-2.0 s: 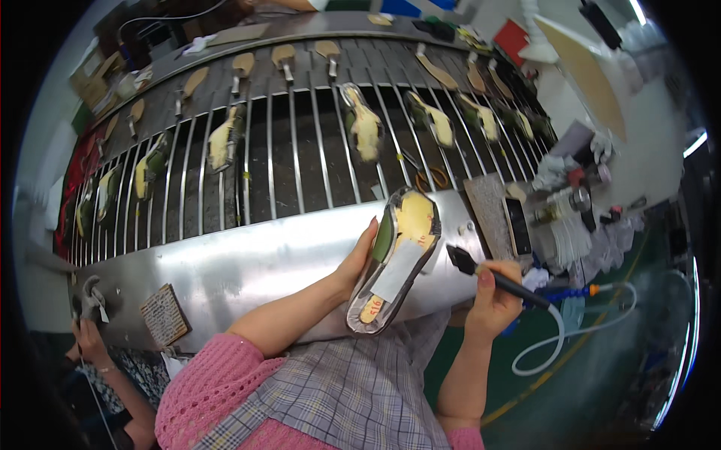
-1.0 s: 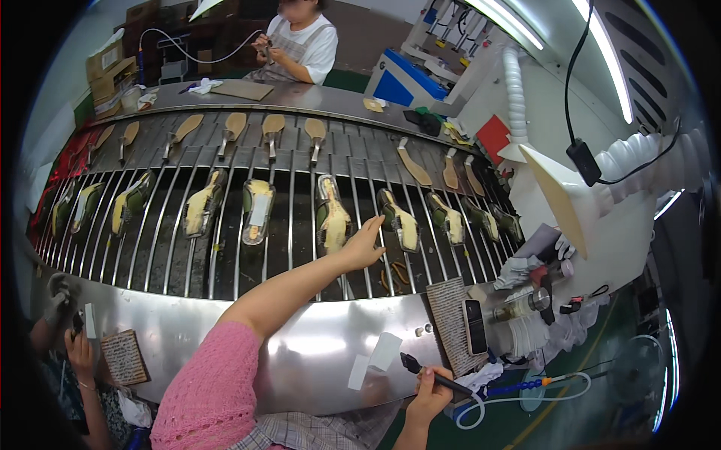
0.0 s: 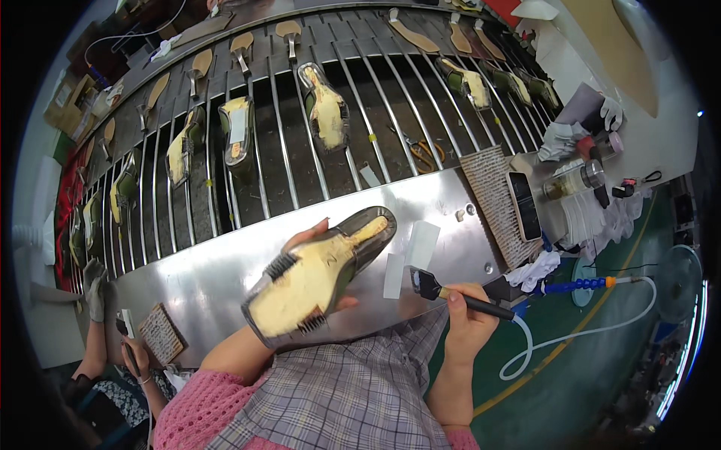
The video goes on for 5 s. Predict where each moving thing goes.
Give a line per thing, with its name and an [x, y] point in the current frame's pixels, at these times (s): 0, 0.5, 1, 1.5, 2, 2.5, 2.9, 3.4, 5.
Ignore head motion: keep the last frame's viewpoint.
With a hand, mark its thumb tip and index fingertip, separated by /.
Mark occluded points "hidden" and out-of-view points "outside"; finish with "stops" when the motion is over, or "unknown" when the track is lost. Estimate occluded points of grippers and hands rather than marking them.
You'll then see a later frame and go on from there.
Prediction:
green shoe on a last marked 2: [319, 273] [343, 300] [352, 301] [356, 300] [359, 300] [365, 300] [367, 300] [373, 297] [411, 286]
black glue brush with hose: [462, 298] [413, 293] [441, 284] [433, 291] [430, 302] [435, 309] [442, 294] [429, 337] [436, 360]
left hand: [336, 288]/[323, 232] [324, 275]/[348, 261] [373, 319]/[340, 284] [374, 318]/[342, 284] [372, 315]/[346, 287] [371, 311]/[358, 290] [377, 311]/[357, 284] [384, 308]/[371, 279] [418, 286]/[417, 246]
right hand: [448, 291]/[448, 289] [389, 284]/[406, 279] [419, 275]/[430, 267] [409, 288]/[421, 276] [406, 299]/[417, 288] [409, 305]/[425, 292] [422, 295]/[427, 287] [403, 338]/[418, 321] [417, 359]/[433, 342]

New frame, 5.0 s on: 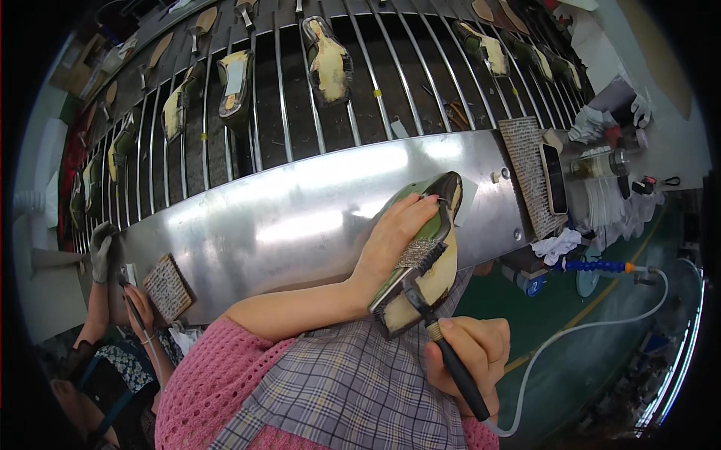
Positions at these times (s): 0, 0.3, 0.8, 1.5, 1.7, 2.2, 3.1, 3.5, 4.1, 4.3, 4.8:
green shoe on a last marked 2: [422, 254] [427, 252] [421, 243] [398, 176] [419, 187] [441, 247] [442, 241] [447, 240] [460, 226] [460, 220] [465, 213]
black glue brush with hose: [444, 346] [443, 351] [460, 354] [547, 287] [553, 275] [529, 308] [544, 298] [554, 298] [557, 300] [534, 310] [531, 306]
left hand: [430, 255]/[433, 209] [438, 251]/[438, 202] [435, 240]/[427, 190] [431, 234]/[417, 178] [391, 185]/[417, 175] [415, 260]/[435, 242] [429, 245]/[431, 238] [445, 250]/[437, 239] [456, 222]/[468, 219] [464, 196]/[470, 203] [457, 166]/[474, 182]
right hand: [422, 341]/[444, 325] [418, 344]/[435, 329] [430, 344]/[451, 325] [541, 290]/[534, 270] [552, 274]/[539, 258] [500, 296]/[530, 272] [510, 307]/[531, 273] [511, 301]/[544, 272] [524, 301]/[544, 275] [506, 308]/[531, 285] [494, 305]/[522, 282]

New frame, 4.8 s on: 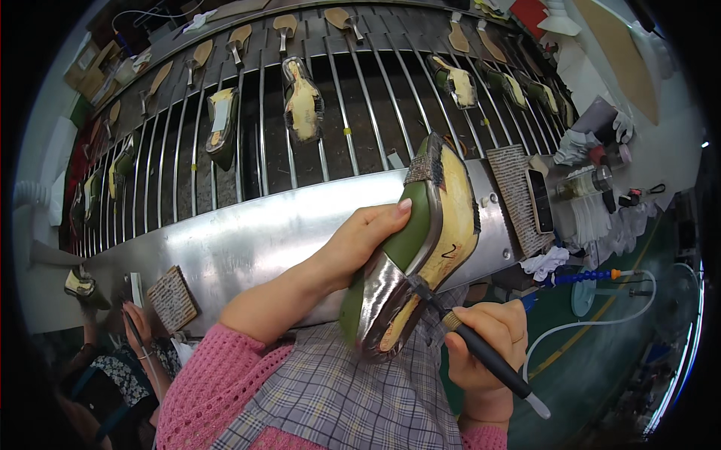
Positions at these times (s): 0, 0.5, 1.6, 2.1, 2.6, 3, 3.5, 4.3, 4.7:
green shoe on a last marked 2: [415, 247] [419, 245] [424, 274] [426, 280] [436, 265] [431, 250] [382, 220] [433, 220] [435, 231]
black glue brush with hose: [467, 336] [482, 327] [484, 315] [518, 275] [543, 245] [540, 277] [473, 250] [489, 292] [550, 258]
small white strip: hidden hidden hidden hidden hidden hidden hidden [451, 247] [425, 280]
left hand: [403, 204]/[428, 216] [408, 202]/[430, 216] [430, 212]/[453, 237] [435, 222]/[456, 242] [430, 221]/[450, 242] [415, 208]/[439, 228] [355, 176]/[389, 183] [409, 186]/[432, 188] [411, 211]/[436, 218]
right hand: [432, 334]/[458, 314] [444, 329]/[471, 306] [448, 337]/[444, 318] [494, 281]/[495, 266] [537, 244]/[534, 237] [520, 278]/[528, 264] [464, 247]/[462, 251] [466, 287]/[481, 275] [523, 254]/[537, 240]

